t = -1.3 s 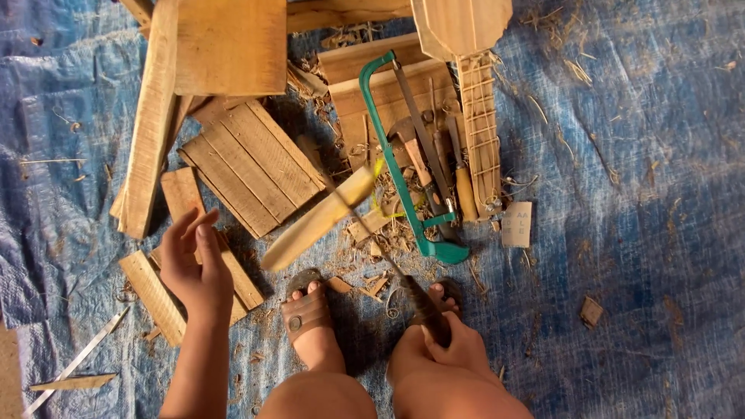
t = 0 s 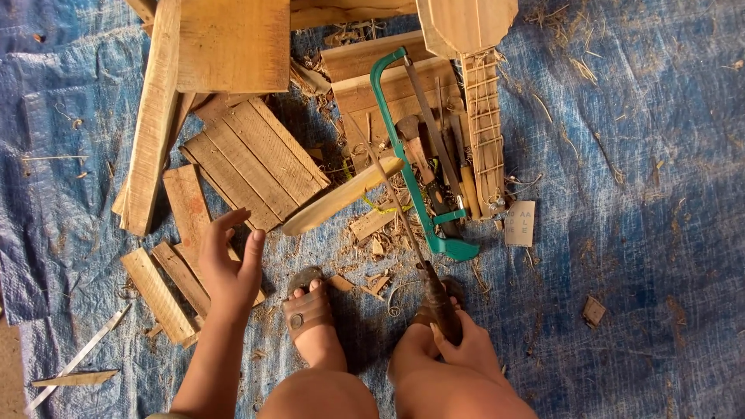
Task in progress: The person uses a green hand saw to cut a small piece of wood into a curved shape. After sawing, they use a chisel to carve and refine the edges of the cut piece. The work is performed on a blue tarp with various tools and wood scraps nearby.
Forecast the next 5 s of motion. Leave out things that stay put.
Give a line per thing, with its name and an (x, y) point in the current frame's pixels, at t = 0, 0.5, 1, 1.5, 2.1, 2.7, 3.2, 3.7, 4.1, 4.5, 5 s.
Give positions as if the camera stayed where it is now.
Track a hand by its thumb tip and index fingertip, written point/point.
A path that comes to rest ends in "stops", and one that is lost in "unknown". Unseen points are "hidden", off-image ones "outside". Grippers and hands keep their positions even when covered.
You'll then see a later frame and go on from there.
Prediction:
curved machete with dark handle: (417, 250) (391, 251) (413, 257) (414, 252) (402, 271) (425, 251) (398, 266) (416, 255) (419, 257) (418, 246) (416, 239)
rounded flat wooden board: (341, 197) (330, 211) (354, 210) (363, 206) (345, 228) (359, 201) (329, 221) (352, 212) (367, 203) (368, 216) (369, 225)
left hand: (259, 231)/(245, 213) (234, 228)/(229, 214) (268, 229)/(254, 212) (345, 224)/(347, 211) (337, 241)/(327, 232) (275, 226)/(267, 209) (241, 223)/(248, 212) (277, 229)/(273, 212) (367, 234)/(356, 204) (361, 217)/(344, 226) (348, 219)/(349, 222)
right hand: (432, 330)/(439, 319) (426, 329)/(433, 323) (435, 327)/(447, 309) (434, 330)/(440, 323) (438, 333)/(443, 327) (445, 336)/(452, 334) (443, 344)/(448, 338) (441, 333)/(446, 328) stops

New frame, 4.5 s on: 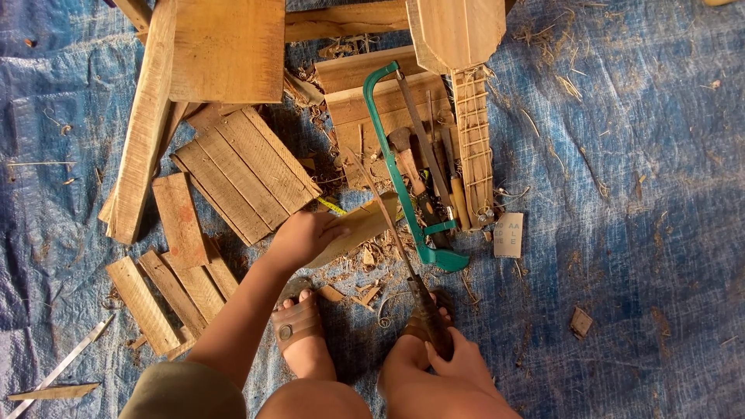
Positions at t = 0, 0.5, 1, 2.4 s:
curved machete with dark handle: (405, 258) (403, 251) (444, 222) (427, 189)
rounded flat wooden board: (354, 228) (354, 238) (344, 229) (382, 258)
left hand: (347, 229)/(330, 238) (333, 231)/(335, 235) (321, 227)/(316, 235) (250, 163)/(244, 168)
right hand: (425, 345)/(431, 342) (423, 343)/(428, 341) (445, 309)/(452, 312) (430, 268)/(445, 258)

